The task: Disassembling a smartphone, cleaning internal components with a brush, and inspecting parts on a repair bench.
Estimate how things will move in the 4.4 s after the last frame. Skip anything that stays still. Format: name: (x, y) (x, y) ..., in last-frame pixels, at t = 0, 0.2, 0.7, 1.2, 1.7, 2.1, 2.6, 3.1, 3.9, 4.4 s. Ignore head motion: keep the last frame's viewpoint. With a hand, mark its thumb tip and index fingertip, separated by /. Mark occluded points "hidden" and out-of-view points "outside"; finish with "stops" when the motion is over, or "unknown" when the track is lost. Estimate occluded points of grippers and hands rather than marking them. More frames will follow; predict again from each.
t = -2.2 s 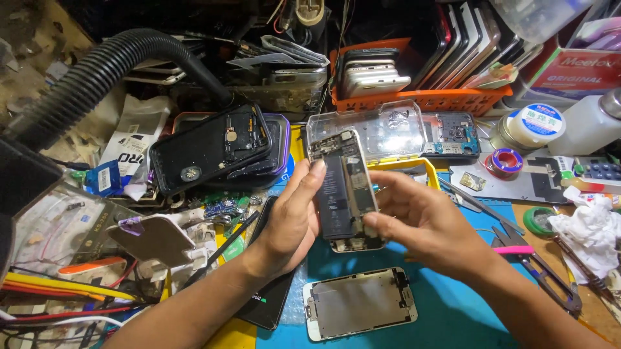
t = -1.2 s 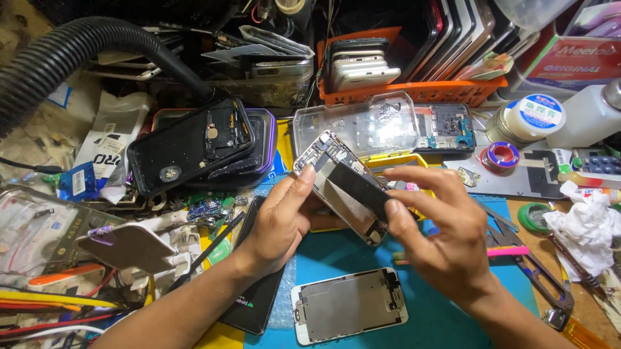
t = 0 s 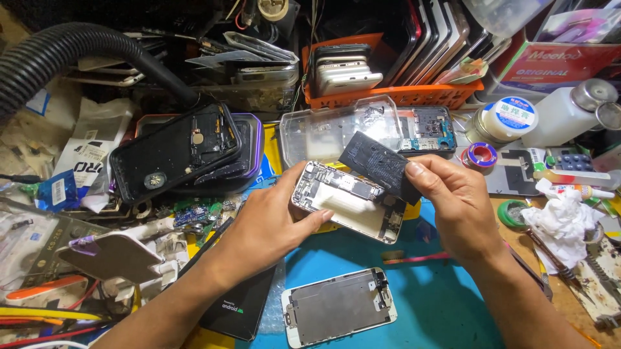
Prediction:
black phone battery: (380, 167) (380, 178) (345, 211) (342, 203) (345, 211) (345, 217) (341, 217) (347, 227) (335, 224) (329, 228)
left hand: (326, 215)/(304, 169) (330, 208)/(311, 165) (330, 214)/(345, 183) (329, 212)/(335, 185) (335, 225)/(325, 198) (334, 218)/(321, 207) (333, 225)/(331, 213) (340, 238)/(339, 222) (334, 222)/(316, 230) (334, 220)/(316, 232)
right hand: (422, 166)/(400, 172) (412, 169)/(390, 182) (376, 207)/(362, 211) (353, 214)/(355, 215) (368, 220)/(368, 214) (372, 222)/(370, 216) (366, 223)/(353, 211) (365, 228)/(368, 224) (355, 225)/(358, 222) (357, 231)/(358, 229)

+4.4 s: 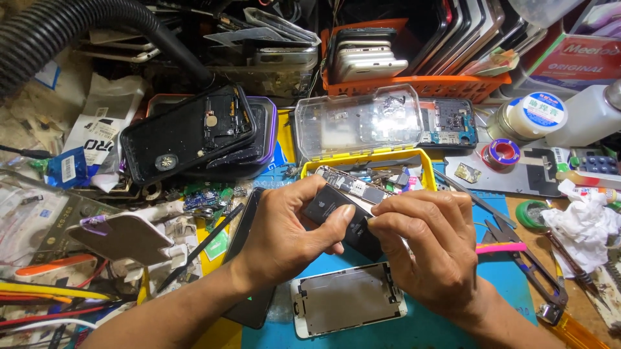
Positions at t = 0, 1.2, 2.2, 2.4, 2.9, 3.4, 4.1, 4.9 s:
opened smartphone body with exposed logic board: (361, 200) (363, 201) (367, 214) (361, 200) (360, 206) (362, 209) (356, 201) (381, 213)
black phone battery: (347, 221) (345, 208) (347, 194) (365, 219) (363, 203) (357, 214) (352, 208) (369, 218)
left hand: (353, 213)/(332, 224) (345, 203)/(318, 215) (338, 190)/(331, 174) (357, 224)/(358, 207) (328, 178)/(329, 164) (316, 178)/(312, 158) (335, 193)/(320, 178) (358, 214)/(352, 208)
right hand: (377, 225)/(378, 224) (364, 256)/(367, 252) (403, 243)/(412, 214) (368, 238)/(377, 217) (375, 226)/(381, 185) (368, 239)/(371, 200) (361, 237)/(366, 197) (383, 214)/(380, 190)

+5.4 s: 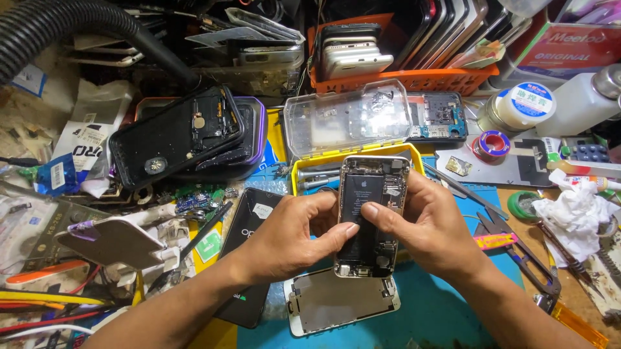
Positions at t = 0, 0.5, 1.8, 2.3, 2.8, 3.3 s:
opened smartphone body with exposed logic board: (371, 216) (361, 203) (361, 214) (358, 214) (343, 189) (333, 181)
black phone battery: (360, 218) (353, 203) (354, 213) (353, 211) (406, 184) (408, 185)
left hand: (356, 229)/(334, 238) (348, 221)/(352, 213) (352, 219)/(359, 216) (349, 207)/(357, 215) (326, 183)/(323, 199) (311, 171)/(318, 169)
right hand: (368, 208)/(361, 183) (377, 197)/(421, 130) (391, 192)/(395, 184) (389, 193)/(394, 190) (454, 148)/(459, 136) (417, 147)/(421, 135)

